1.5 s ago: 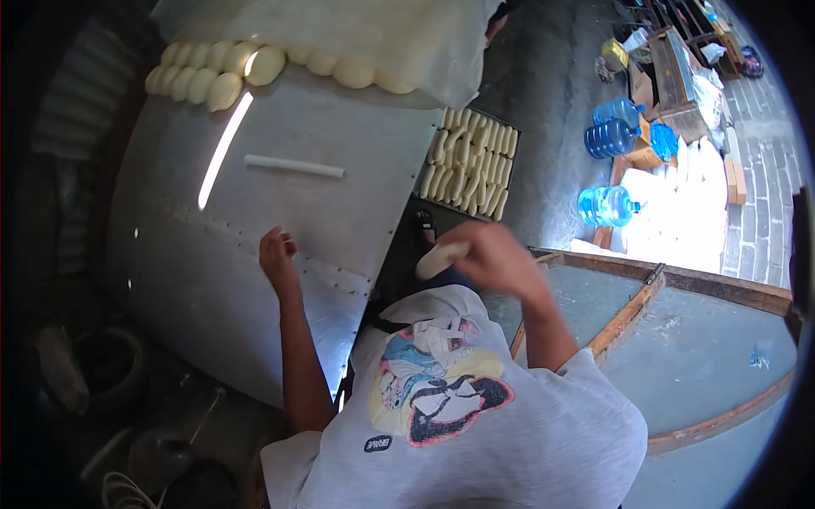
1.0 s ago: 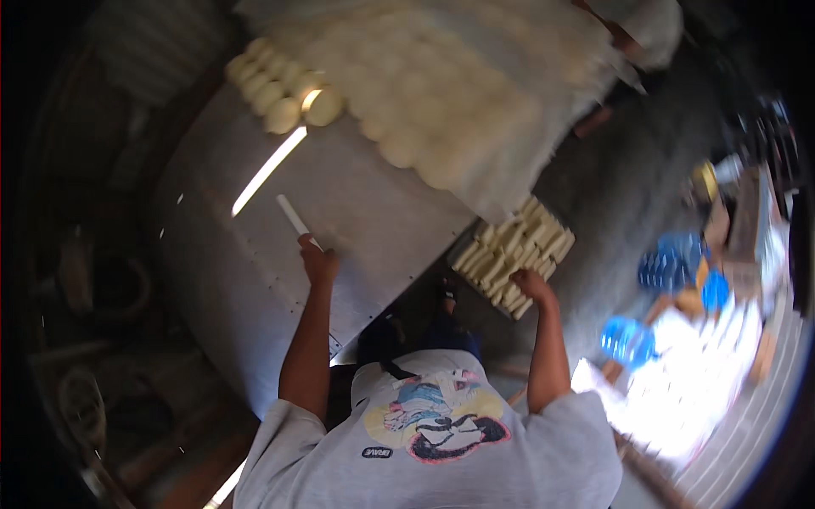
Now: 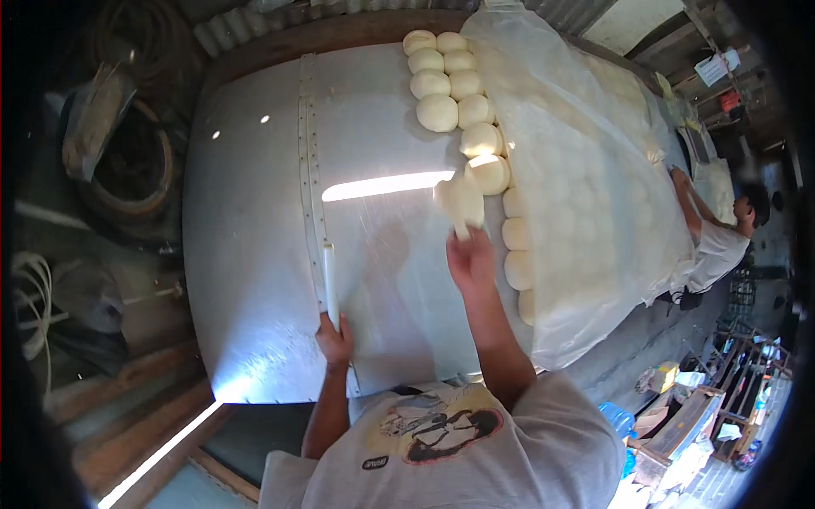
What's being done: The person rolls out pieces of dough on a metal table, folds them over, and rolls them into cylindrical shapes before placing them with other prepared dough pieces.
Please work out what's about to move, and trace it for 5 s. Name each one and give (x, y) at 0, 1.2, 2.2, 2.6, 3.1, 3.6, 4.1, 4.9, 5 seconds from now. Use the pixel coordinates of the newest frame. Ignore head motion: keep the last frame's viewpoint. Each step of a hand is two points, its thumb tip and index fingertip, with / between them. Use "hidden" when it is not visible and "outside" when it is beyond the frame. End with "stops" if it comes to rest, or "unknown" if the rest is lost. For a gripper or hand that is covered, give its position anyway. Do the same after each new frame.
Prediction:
white rolling pin: (331, 290) (410, 249) (410, 330) (415, 363) (503, 254) (506, 268) stops
pale dough piece: (461, 204) (408, 278) (407, 276) (409, 289) (403, 284) (406, 290) (431, 271) (406, 268) (411, 269)
left hand: (342, 313)/(336, 316) (386, 238)/(376, 212) (393, 337)/(372, 302) (393, 360)/(378, 334) (369, 291)/(360, 272) (394, 228)/(399, 218) (387, 251)/(396, 238) (420, 345)/(414, 323) (422, 352)/(418, 330)
right hand: (472, 226)/(467, 220) (435, 222)/(446, 200) (431, 323)/(444, 294) (433, 358)/(443, 332) (479, 285)/(486, 259) (433, 237)/(424, 227) (498, 240)/(480, 222) (437, 340)/(431, 321) (432, 343)/(427, 324)

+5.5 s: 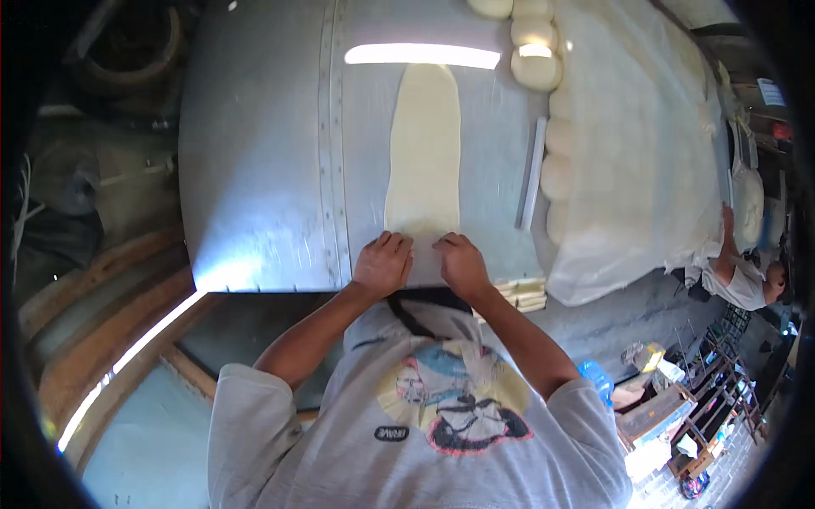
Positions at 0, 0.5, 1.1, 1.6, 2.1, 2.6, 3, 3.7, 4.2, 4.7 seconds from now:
pale dough piece: (424, 153) (423, 151) (426, 159) (426, 175) (425, 189) (429, 229) (424, 191) (424, 144) (427, 149) (431, 165)
left hand: (408, 246)/(408, 228) (404, 95)/(411, 91) (428, 115)/(416, 75) (421, 159)/(405, 114) (417, 207)/(402, 158) (399, 259)/(397, 227) (394, 195)/(403, 175) (440, 128)/(429, 83) (408, 133)/(392, 93) (403, 157)/(390, 120)
right hand: (447, 244)/(440, 228) (447, 95)/(442, 86) (435, 103)/(447, 79) (437, 146)/(449, 121) (445, 191)/(454, 170) (454, 260)/(458, 237) (460, 208)/(453, 184) (430, 118)/(447, 87) (451, 123)/(485, 101) (464, 153)/(486, 130)

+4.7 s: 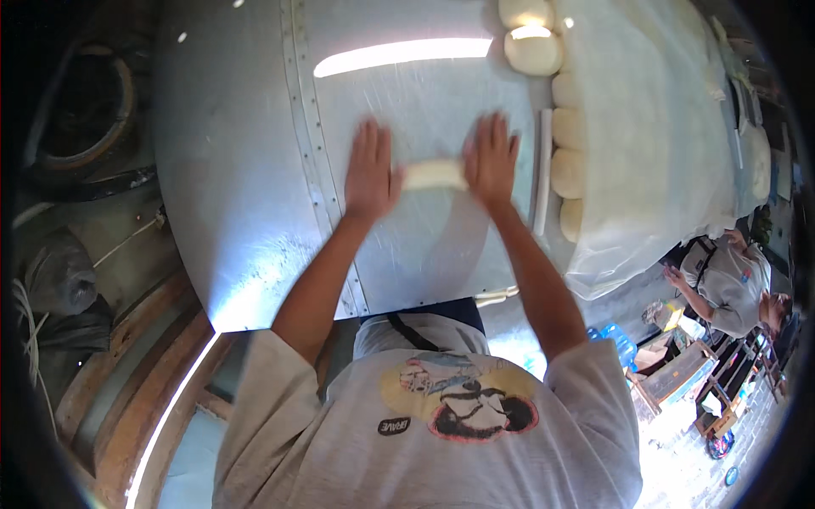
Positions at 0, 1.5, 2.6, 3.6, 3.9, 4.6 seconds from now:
white rolling pin: (544, 172) (490, 157) (361, 173) (436, 124) (432, 107) (437, 155)
pale dough piece: (432, 174) (534, 315) hidden hidden hidden hidden
pale dough piece: (534, 51) (534, 51) (512, 70) (435, 162) (435, 152) (435, 137)
left hand: (402, 170)/(381, 131) (458, 191)/(447, 177) (373, 208)/(363, 207) (399, 90)/(385, 64) (405, 89)/(389, 60) (418, 130)/(387, 91)
right hand: (465, 155)/(487, 126) (530, 311)/(542, 304) (532, 93)/(522, 81) (474, 96)/(488, 74) (467, 76)/(481, 53) (458, 126)/(485, 92)

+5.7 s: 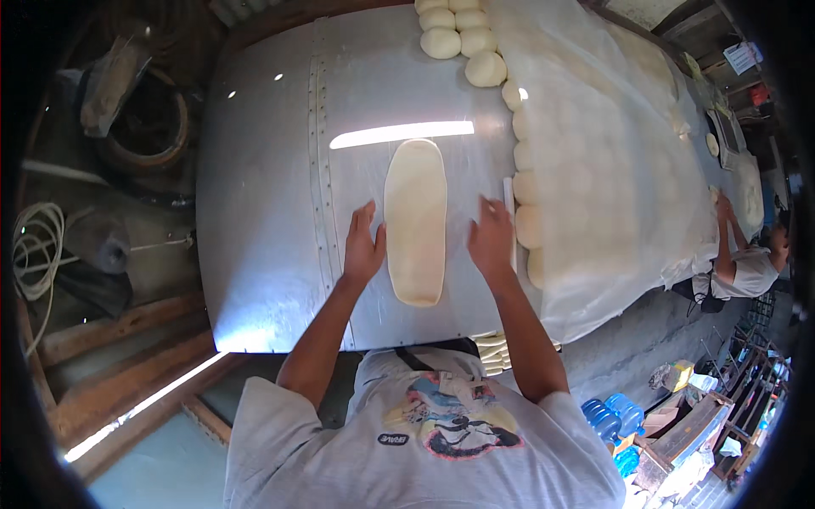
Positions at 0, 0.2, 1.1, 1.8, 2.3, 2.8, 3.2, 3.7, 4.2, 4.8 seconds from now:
pale dough piece: (415, 223) (423, 220) (445, 175) (425, 215) (428, 215) (429, 218) (428, 222) (431, 241) (430, 265) (432, 308)
left hand: (387, 223)/(379, 198) (408, 160)/(402, 133) (390, 194)/(400, 185) (434, 302)/(428, 275) (417, 175)/(419, 157) (411, 169)/(419, 159) (425, 177)/(413, 147) (428, 232)/(406, 194) (418, 280)/(403, 242) (406, 314)/(409, 287)
right hand: (478, 222)/(486, 195) (436, 159)/(440, 140) (501, 194)/(494, 180) (451, 303)/(448, 282) (449, 174)/(445, 166) (447, 164)/(444, 159) (437, 169)/(443, 145) (445, 211)/(450, 189) (448, 272)/(451, 244) (460, 318)/(453, 296)

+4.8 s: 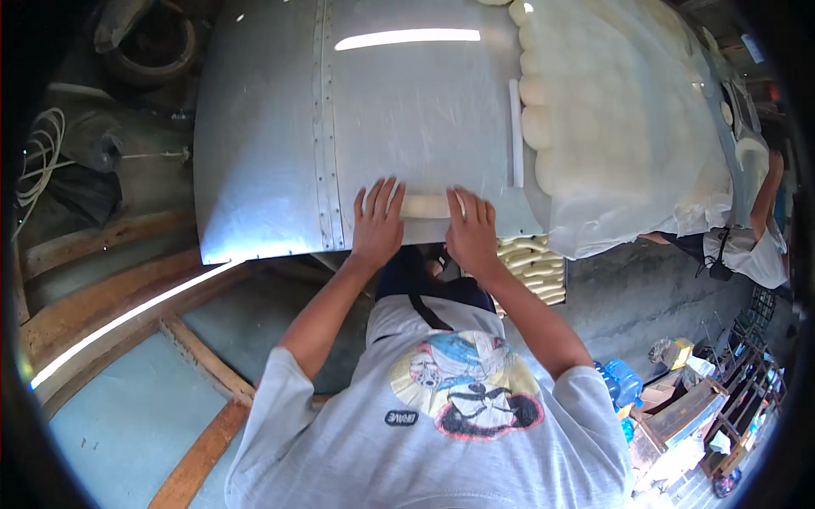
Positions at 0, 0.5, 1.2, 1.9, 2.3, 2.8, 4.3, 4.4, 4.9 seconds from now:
white rolling pin: (516, 134) (516, 134) (516, 134) (516, 134) (516, 134) (516, 134) (350, 113) (360, 116) (358, 130)
pale dough piece: (424, 205) (419, 125) (420, 170) (427, 102) (415, 148) (398, 147) hidden hidden hidden
left hand: (396, 214)/(399, 181) (432, 107)/(419, 90) (421, 199)/(412, 157) (397, 74)/(375, 55) (341, 150)/(358, 139) (335, 133)/(351, 131) (360, 149)/(352, 148) (367, 153)/(358, 150) (369, 158)/(360, 157)
right hand: (455, 220)/(447, 192) (417, 102)/(419, 78) (421, 180)/(436, 143) (464, 72)/(488, 60) (455, 150)/(472, 127) (418, 184)/(407, 158) (451, 62)/(439, 63) (448, 23)/(443, 26) outside

